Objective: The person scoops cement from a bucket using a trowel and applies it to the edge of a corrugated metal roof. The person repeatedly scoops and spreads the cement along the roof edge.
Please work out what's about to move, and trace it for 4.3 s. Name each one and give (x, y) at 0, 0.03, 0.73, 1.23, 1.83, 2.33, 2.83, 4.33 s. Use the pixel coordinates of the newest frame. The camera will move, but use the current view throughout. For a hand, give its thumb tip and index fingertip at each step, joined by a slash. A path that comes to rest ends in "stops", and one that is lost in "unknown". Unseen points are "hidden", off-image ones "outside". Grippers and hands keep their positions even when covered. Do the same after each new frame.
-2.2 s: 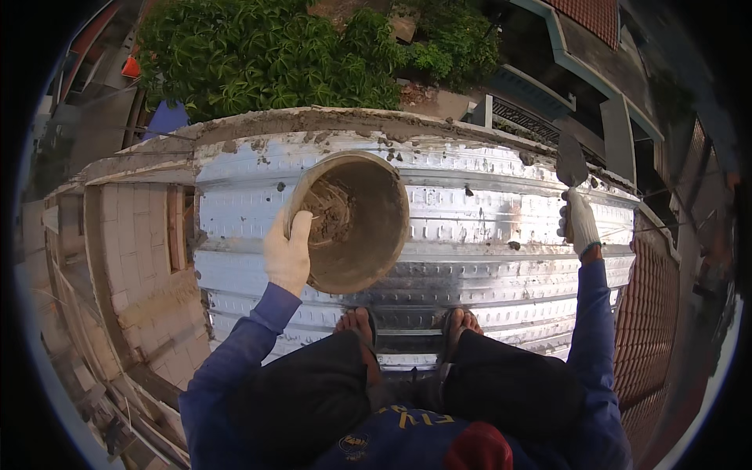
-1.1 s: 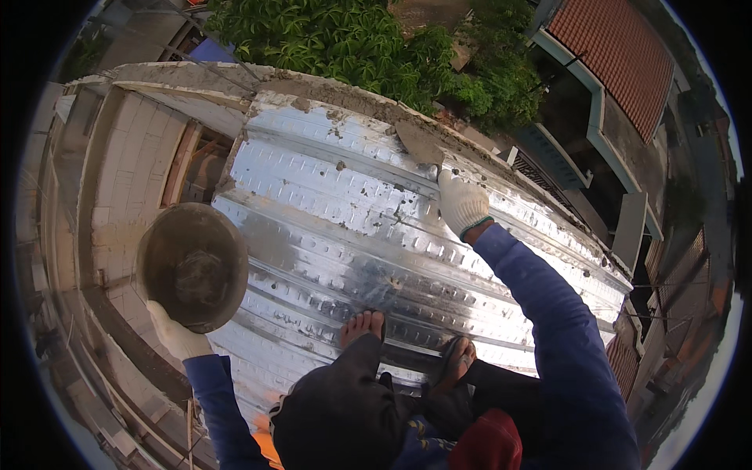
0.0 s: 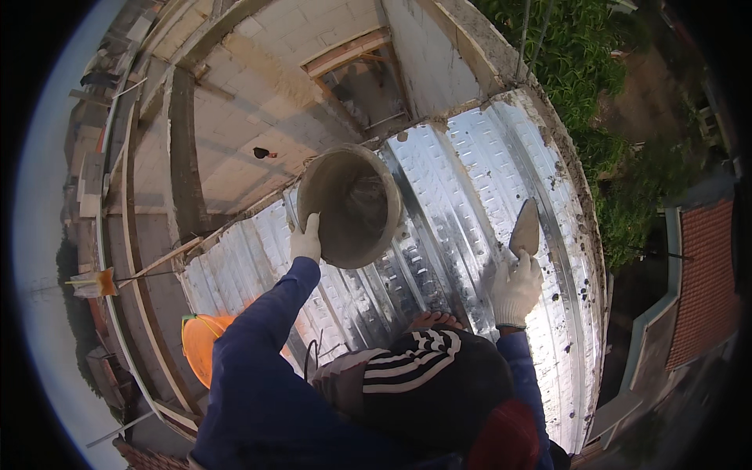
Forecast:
near-empty grey cement bucket: (349, 207) (344, 208) (349, 215) (322, 113) (284, 140) (293, 140) (292, 138) (185, 145)
left hand: (313, 214)/(310, 217) (312, 217)/(308, 219) (319, 229)/(321, 231) (287, 145)/(292, 149) (281, 176)/(286, 191) (285, 177)/(290, 196) (286, 172)/(289, 189) (187, 169)/(178, 171)
right hand: (502, 264)/(519, 251) (493, 260)/(512, 246) (418, 194)/(444, 171) (419, 193)/(444, 173) (420, 194)/(445, 173) (423, 206)/(449, 178) (425, 204)/(452, 177) (444, 195)/(467, 165)

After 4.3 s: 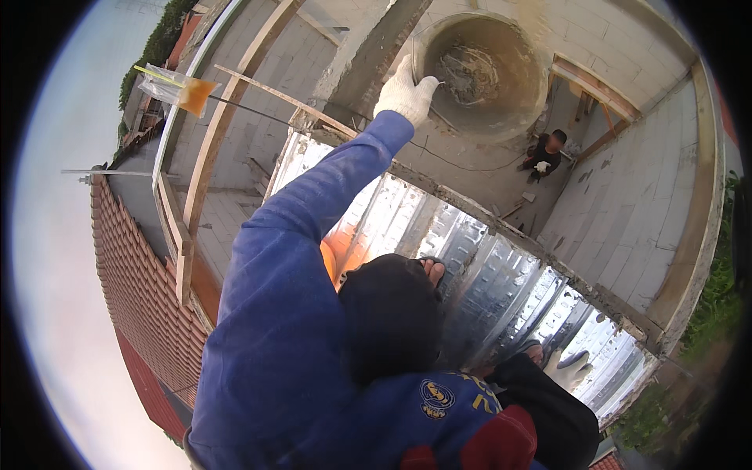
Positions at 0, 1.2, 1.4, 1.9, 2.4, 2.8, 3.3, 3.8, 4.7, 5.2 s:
near-empty grey cement bucket: (482, 78) (320, 191) stops
long wooden pole: (286, 98) (286, 98) (286, 98) (286, 98) (289, 87) (308, 90) (386, 71) (539, 92) (614, 121) (600, 238)
left hand: (435, 81)/(412, 60) (281, 168)/(281, 161) (267, 109)/(286, 118) (326, 134)/(345, 115) (329, 110)/(337, 104) (354, 121)/(376, 113) (520, 228)/(532, 216) (433, 16)/(426, 15) (616, 147)/(617, 130) (590, 240)/(599, 238)
right hand: (561, 353)/(590, 355) (528, 245)/(536, 212) (535, 236)/(544, 204) (572, 288)/(586, 262) (547, 246)/(559, 219) (468, 103)/(482, 83) (439, 138)/(455, 143) (556, 174)/(568, 160) unknown

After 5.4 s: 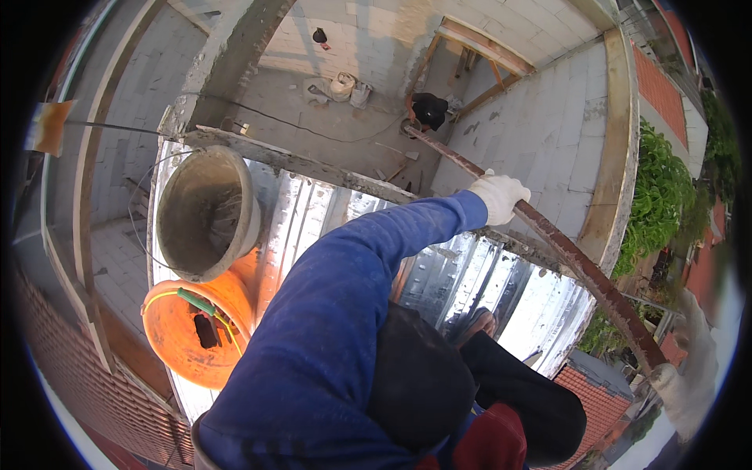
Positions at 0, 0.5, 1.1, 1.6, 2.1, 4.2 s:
long wooden pole: (541, 226) (539, 194) (487, 180) (452, 178) (432, 166) (551, 87)
grey bucket full of cement: hidden hidden (405, 141) (405, 141) (405, 141) (426, 171)
left hand: (509, 212)/(521, 206) (505, 192)/(504, 157) (342, 170)/(316, 147) (337, 168)/(321, 158) (335, 171)/(324, 159) (524, 124)/(505, 125)
right hand: (621, 392)/(645, 320) (628, 290)/(637, 272) (524, 217)/(529, 219) (471, 199)/(471, 203) (445, 184)/(446, 189) unknown

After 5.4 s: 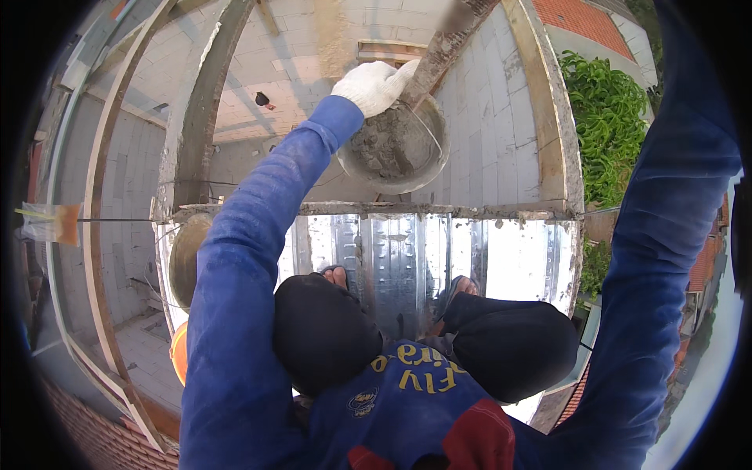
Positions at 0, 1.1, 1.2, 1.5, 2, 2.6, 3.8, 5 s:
long wooden pole: (444, 47) (260, 36) (252, 52) (260, 122) (239, 143) (340, 173) (196, 118) (187, 168)
grey bucket full of cement: (394, 143) (281, 245) (280, 244) (271, 255) (293, 264) (327, 243) (312, 252) (311, 258)
left hand: (416, 71)/(408, 67) (271, 219)/(285, 248) (268, 219)/(283, 248) (271, 251)/(280, 270) (279, 230)/(266, 214) (311, 222)/(296, 201) (294, 264)/(287, 230) (288, 271)/(282, 238)
right hand: outside/(546, 2) (411, 100)/(425, 89) (411, 117)/(423, 107) (405, 169)/(413, 161) (382, 179)/(385, 165) (368, 198)/(378, 190) (277, 140)/(291, 136) (260, 170)/(258, 157)

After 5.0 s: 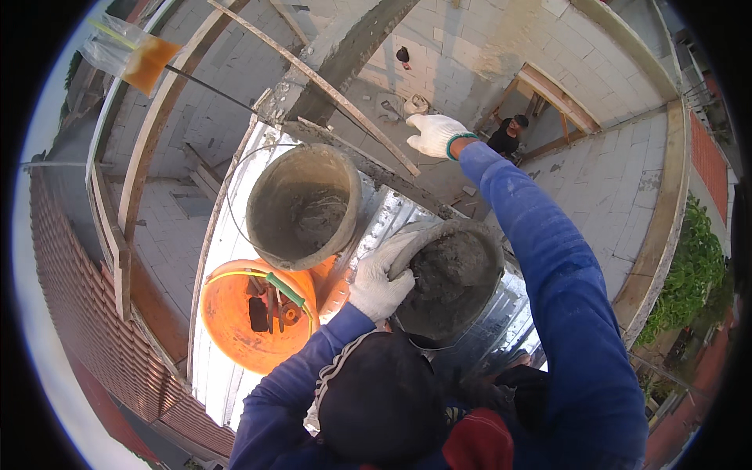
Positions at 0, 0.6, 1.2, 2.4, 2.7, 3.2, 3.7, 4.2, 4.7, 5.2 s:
wooden-handled trowel: hidden (541, 419) (492, 459) (468, 457) (473, 456) outside (487, 458) (495, 461) (481, 457) (486, 459)
grey bucket full of cement: (447, 282) (466, 269) (601, 354) (552, 411) (546, 426) (503, 467) (508, 466) (506, 469) outside (505, 462)
left hand: (407, 277)/(419, 238) (442, 256)/(460, 214) (618, 342)/(628, 328) (574, 405)/(581, 398) (563, 424)/(574, 418) (517, 465)/(526, 460) (529, 469)/(533, 458) outside/(532, 459) outside/(526, 463) (531, 465)/(532, 453)
right hand: (413, 139)/(413, 122) (575, 405)/(578, 408) (470, 453)/(461, 455) (454, 452)/(443, 451) (457, 451)/(449, 448) outside (475, 464)/(470, 462) outside (470, 464)/(462, 460) (465, 469)/(461, 460)

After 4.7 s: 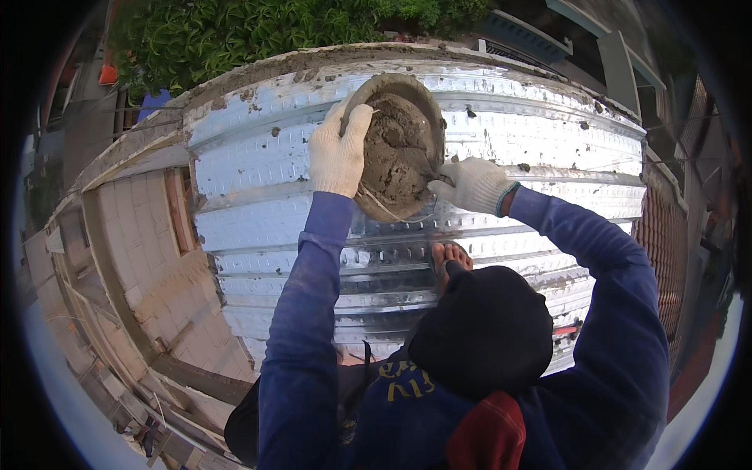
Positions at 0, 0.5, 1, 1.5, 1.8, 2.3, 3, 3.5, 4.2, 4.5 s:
wooden-handled trowel: (419, 167) (405, 171) (566, 151) (620, 105) (624, 108) (622, 108) (624, 112) (629, 126) (636, 132) (512, 99)
left hand: (366, 106)/(357, 97) (333, 114)/(332, 112) (353, 117)/(343, 109) (374, 114)/(366, 104) (368, 122)/(361, 112) (355, 126)/(347, 119) (360, 122)/(354, 115) (364, 123)/(356, 117) (367, 121)/(358, 113) (354, 128)/(344, 122)
right hand: (436, 185)/(451, 182) (443, 198)/(443, 194) (552, 180)/(545, 184) (610, 103)/(600, 100) (619, 104)/(613, 95) (622, 105)/(615, 97) (623, 114)/(620, 112) (630, 128)/(628, 121) (640, 138)/(635, 131) (538, 149)/(533, 142)

